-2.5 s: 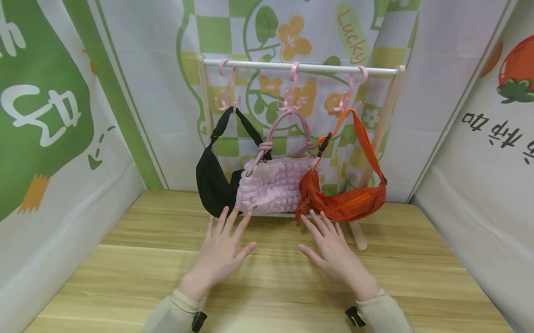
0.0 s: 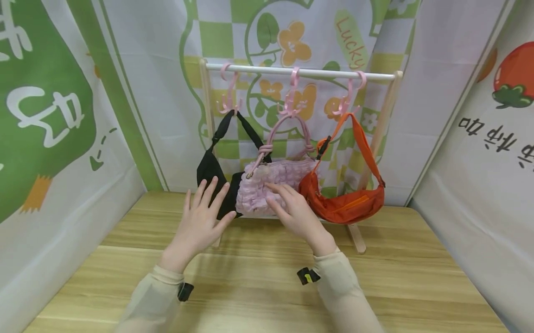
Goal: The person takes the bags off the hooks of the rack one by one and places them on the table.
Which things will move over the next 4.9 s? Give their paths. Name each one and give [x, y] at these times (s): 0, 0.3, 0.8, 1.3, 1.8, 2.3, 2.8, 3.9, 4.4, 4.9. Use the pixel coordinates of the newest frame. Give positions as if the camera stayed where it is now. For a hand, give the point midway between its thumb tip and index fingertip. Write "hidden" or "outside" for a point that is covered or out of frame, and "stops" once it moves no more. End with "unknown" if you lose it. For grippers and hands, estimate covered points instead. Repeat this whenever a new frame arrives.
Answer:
right hand: [260, 192] [258, 187] [255, 180] [250, 174] [248, 165] [247, 156] [245, 148] [238, 133] [236, 125] [238, 122]

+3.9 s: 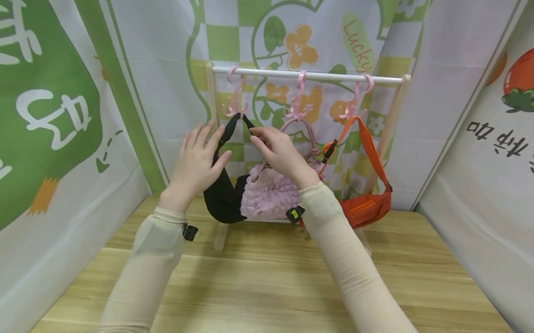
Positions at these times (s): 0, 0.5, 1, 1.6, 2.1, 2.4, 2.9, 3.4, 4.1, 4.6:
left hand: [222, 140] [220, 130] [222, 119] [221, 110] [221, 103] [221, 100] [221, 90] unknown
right hand: [244, 135] [242, 128] [244, 125] unknown

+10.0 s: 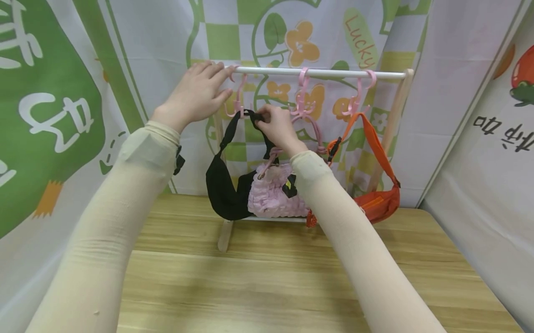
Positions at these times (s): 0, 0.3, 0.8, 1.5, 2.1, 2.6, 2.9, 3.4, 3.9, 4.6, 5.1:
right hand: [248, 120] [248, 118] [248, 115] [248, 113] [248, 111] [249, 108] [249, 108] [250, 104] [249, 100] [249, 96] [250, 94]

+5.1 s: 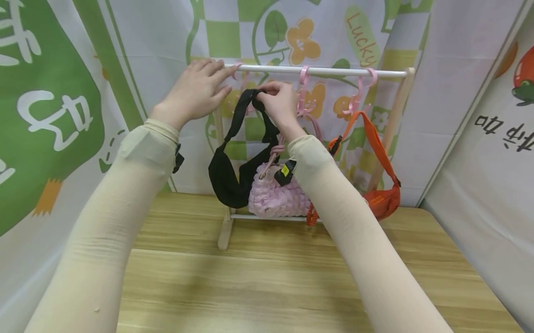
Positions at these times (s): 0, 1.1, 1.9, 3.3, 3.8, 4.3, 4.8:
black shoulder bag: [229, 185] [229, 196] [230, 202] [223, 219] [220, 223] [219, 245] [227, 240]
right hand: [250, 93] [245, 100] [244, 108] [228, 116] [223, 118] [219, 121] [229, 124]

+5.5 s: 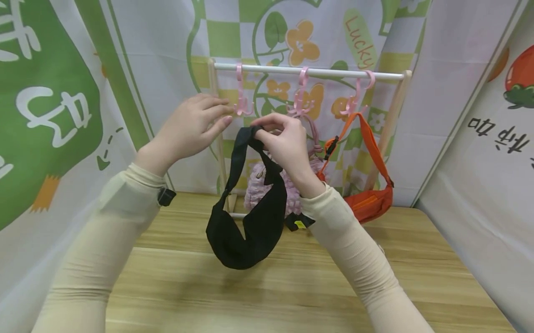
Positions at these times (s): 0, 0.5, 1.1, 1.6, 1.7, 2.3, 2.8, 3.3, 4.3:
black shoulder bag: [245, 240] [248, 238] [255, 237] [257, 237] [259, 236] [261, 236] [257, 241] [260, 239] [265, 238]
left hand: [228, 117] [234, 140] [243, 163] [248, 179] [247, 181] [251, 182] [246, 181] [246, 181] [241, 171]
right hand: [246, 128] [252, 135] [259, 139] [264, 141] [264, 141] [271, 143] [274, 146] [278, 149] [284, 156]

